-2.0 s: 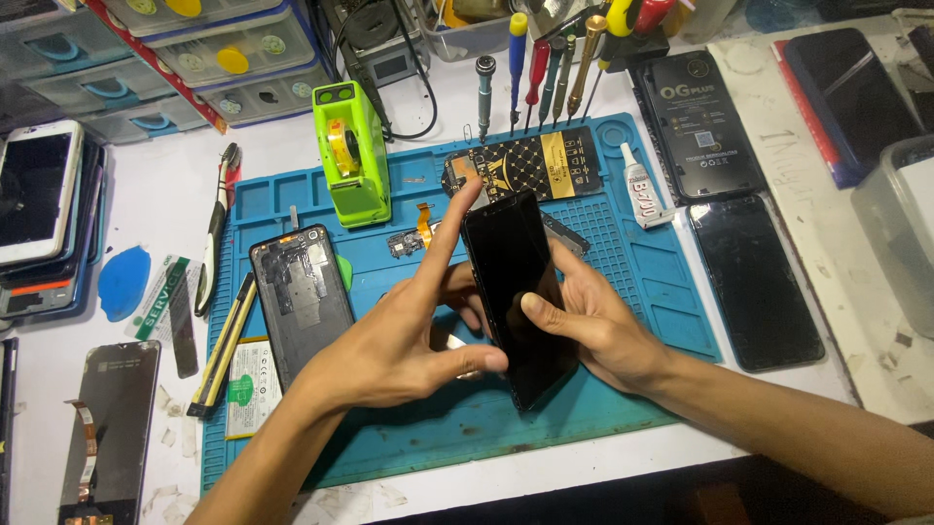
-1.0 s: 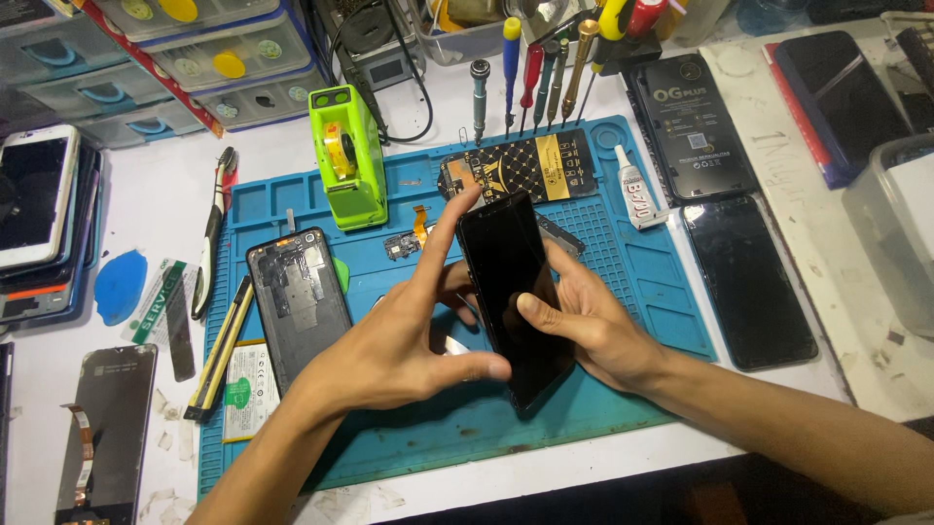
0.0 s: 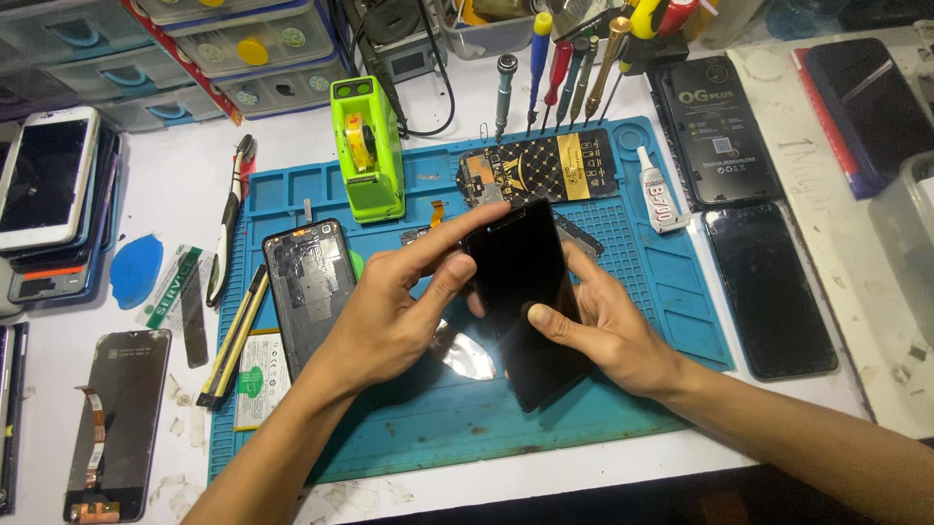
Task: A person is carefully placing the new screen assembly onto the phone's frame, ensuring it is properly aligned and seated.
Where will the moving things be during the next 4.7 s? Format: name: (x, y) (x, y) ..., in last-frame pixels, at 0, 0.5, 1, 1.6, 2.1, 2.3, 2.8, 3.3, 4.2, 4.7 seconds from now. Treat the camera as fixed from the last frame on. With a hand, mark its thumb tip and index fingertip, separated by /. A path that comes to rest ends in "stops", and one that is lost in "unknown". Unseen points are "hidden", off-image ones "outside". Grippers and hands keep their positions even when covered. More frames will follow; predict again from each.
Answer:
left hand: (470, 260)/(499, 205) (464, 253)/(499, 202) (459, 249)/(497, 216) (487, 282)/(502, 202) (494, 292)/(503, 194) (474, 268)/(502, 217) (439, 248)/(498, 215) (453, 243)/(501, 211) (445, 238)/(497, 224) (440, 255)/(473, 282)
right hand: (530, 314)/(510, 245) (533, 315)/(511, 245) (527, 321)/(508, 249) (531, 315)/(507, 252) (534, 315)/(510, 253) (529, 325)/(503, 256) (528, 323)/(504, 256) (527, 323)/(502, 257) (529, 335)/(508, 278) (528, 323)/(513, 281)

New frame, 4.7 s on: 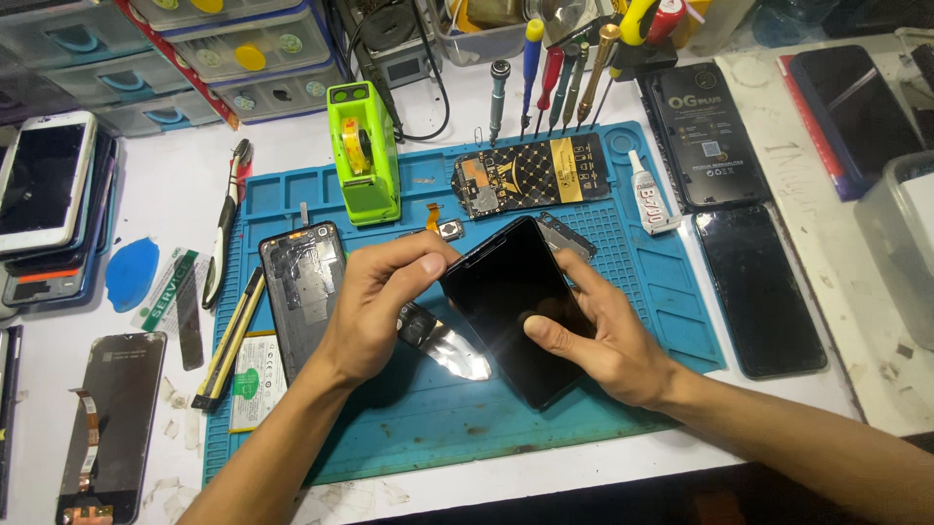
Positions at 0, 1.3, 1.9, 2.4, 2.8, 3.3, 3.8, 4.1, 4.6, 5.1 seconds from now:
left hand: (437, 254)/(469, 281) (443, 239)/(462, 276) (465, 250)/(444, 305) (442, 264)/(463, 289) (451, 270)/(444, 318) (451, 249)/(450, 294) (454, 261)/(439, 304) (465, 268)/(432, 316) (464, 267)/(439, 315) (463, 260)/(440, 313)
right hand: (524, 321)/(508, 280) (535, 308)/(520, 269) (521, 327)/(507, 288) (540, 302)/(532, 264) (539, 318)/(537, 274) (530, 303)/(524, 260) (527, 321)/(517, 273) (523, 330)/(510, 284) stops

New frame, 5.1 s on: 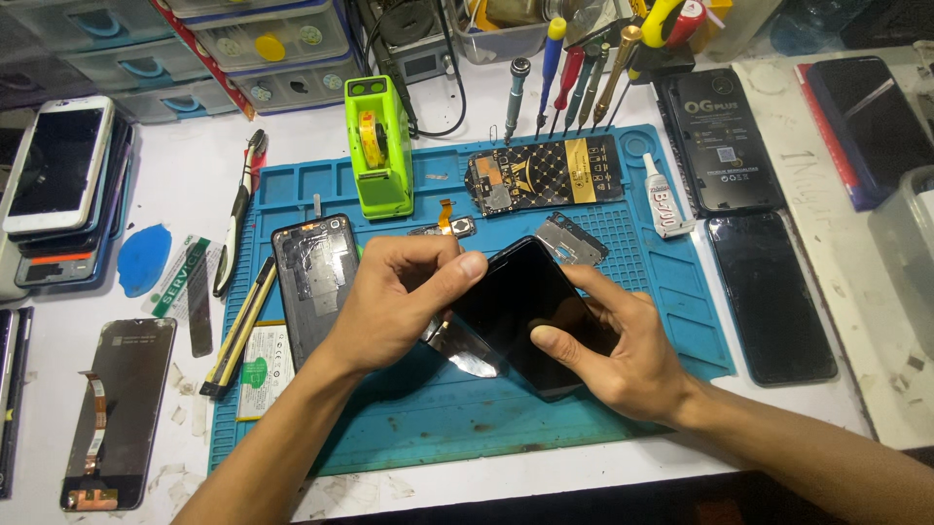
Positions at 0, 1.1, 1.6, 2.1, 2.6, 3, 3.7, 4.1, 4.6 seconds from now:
black phone with new screen: (531, 315) (529, 314) (531, 320) (549, 293) (534, 307) stops
left hand: (481, 258)/(456, 310) (458, 269)/(463, 300) (469, 273)/(458, 304) (467, 251)/(474, 291) (483, 269)/(451, 315) (480, 286)/(456, 319) (475, 280)/(466, 308) (452, 293)/(485, 291) (485, 263)/(436, 309)
right hand: (537, 329)/(524, 285) (538, 325)/(525, 282) (537, 330)/(522, 283) (552, 306)/(547, 259) (543, 329)/(536, 285) (544, 332)/(536, 292) (551, 328)/(543, 282) (563, 323)/(557, 278) (539, 322)/(527, 276)

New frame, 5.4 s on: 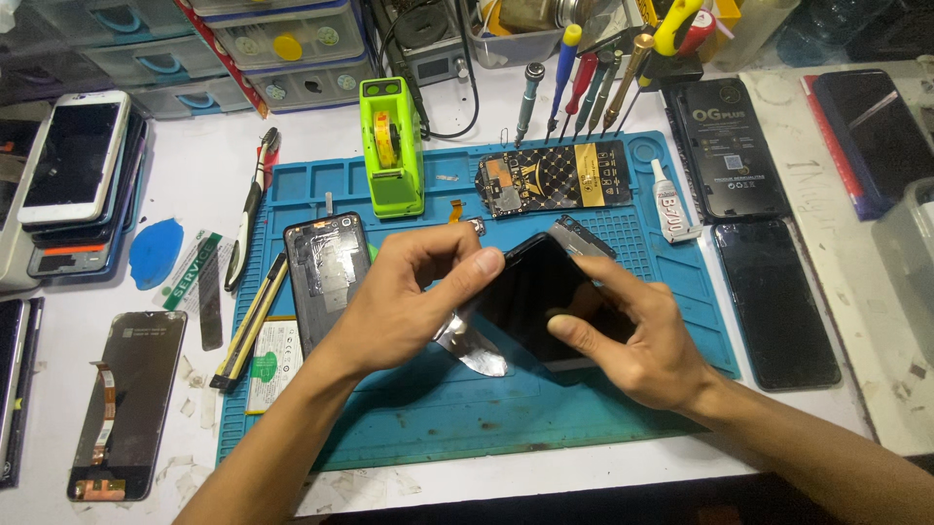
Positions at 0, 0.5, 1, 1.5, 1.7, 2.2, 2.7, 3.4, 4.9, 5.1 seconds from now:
black phone with new screen: (547, 306) (543, 312) (541, 317) (552, 306) (538, 321) (550, 304) (529, 341) (529, 336) (538, 324) (530, 337)
left hand: (499, 256)/(462, 302) (491, 256)/(457, 303) (497, 278)/(466, 310) (487, 264)/(476, 293) (496, 265)/(462, 309) (494, 245)/(478, 287) (494, 250)/(449, 319) (504, 257)/(473, 298) (496, 240)/(514, 251) (505, 245)/(487, 285)
right hand: (555, 322)/(542, 276) (548, 328)/(534, 283) (555, 331)/(543, 290) (557, 312)/(547, 267) (549, 329)/(531, 281) (554, 313)/(537, 261) (542, 342)/(516, 297) (541, 340)/(515, 292) (546, 329)/(520, 284) (544, 341)/(516, 300)

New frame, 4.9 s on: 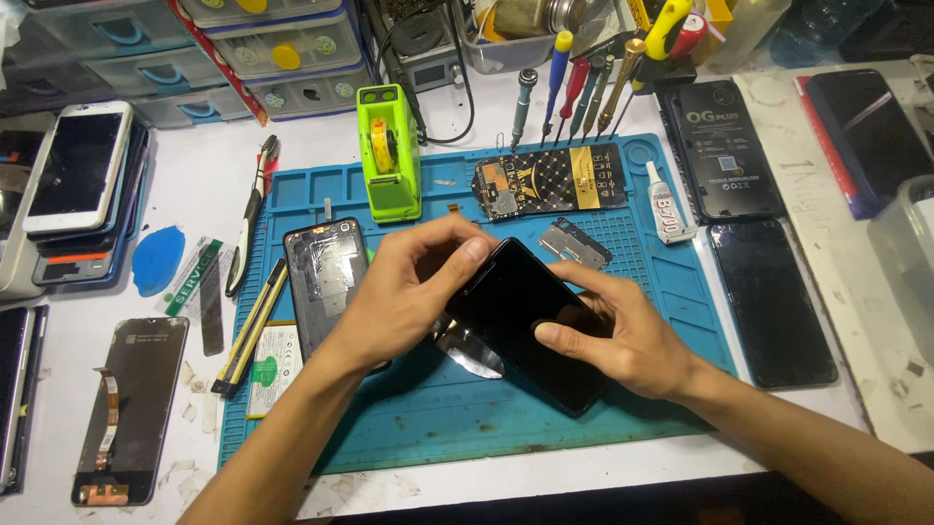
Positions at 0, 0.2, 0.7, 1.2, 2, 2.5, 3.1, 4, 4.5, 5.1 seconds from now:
black phone with new screen: (531, 324) (523, 337) (528, 326) (518, 349) (503, 214) (581, 228) (597, 226) (578, 240) (598, 228) (593, 234)
left hand: (487, 241)/(506, 252) (497, 247)/(480, 287) (468, 222)/(498, 230) (482, 227)/(470, 286) (401, 192)/(405, 222) (512, 266)/(502, 281) (499, 247)/(500, 231) (515, 260)/(500, 306) (510, 273)/(520, 286) (516, 262)/(520, 292)
right hand: (539, 329)/(513, 285) (538, 341)/(510, 301) (537, 333)/(510, 291) (526, 361)/(498, 321) (580, 281)/(590, 188) (589, 252)/(652, 164) (581, 266)/(629, 171) (568, 270)/(590, 210) (584, 252)/(608, 198) (578, 264)/(601, 206)

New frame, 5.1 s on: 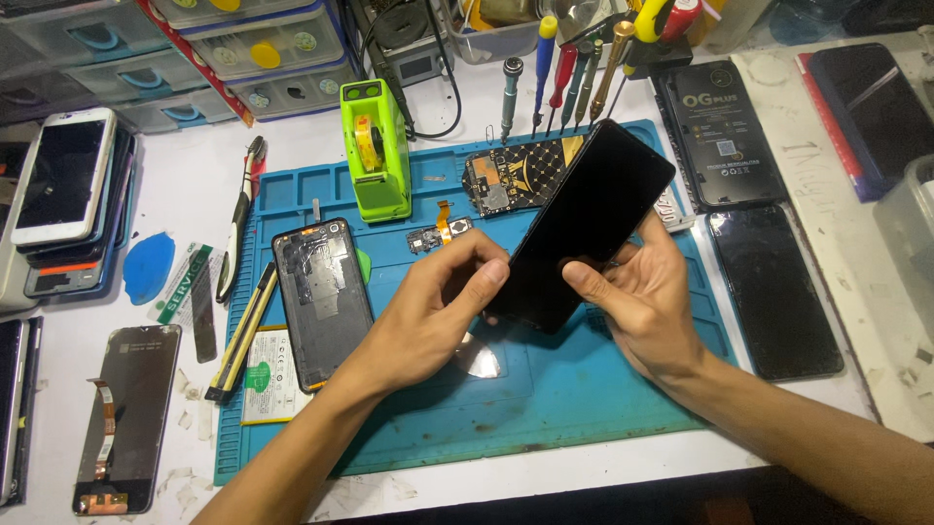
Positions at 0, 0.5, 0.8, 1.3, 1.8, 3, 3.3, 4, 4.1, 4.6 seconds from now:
black phone with new screen: (581, 229) (591, 214) (574, 232) (594, 212) (566, 242) (586, 221) (586, 222) (594, 212) stops
left hand: (501, 261)/(507, 291) (494, 274)/(522, 272) (499, 265)/(500, 296) (495, 265)/(526, 259) (500, 263)/(495, 301) (502, 264)/(518, 279) (501, 274)/(530, 268) (497, 277)/(527, 256) (498, 279)/(529, 262) (501, 270)/(526, 266)
right hand: (567, 260)/(590, 199) (582, 247)/(604, 197) (565, 268)/(586, 212) (586, 240)/(604, 196) (560, 276)/(575, 224) (574, 257)/(591, 207) (583, 250)/(596, 203) stops

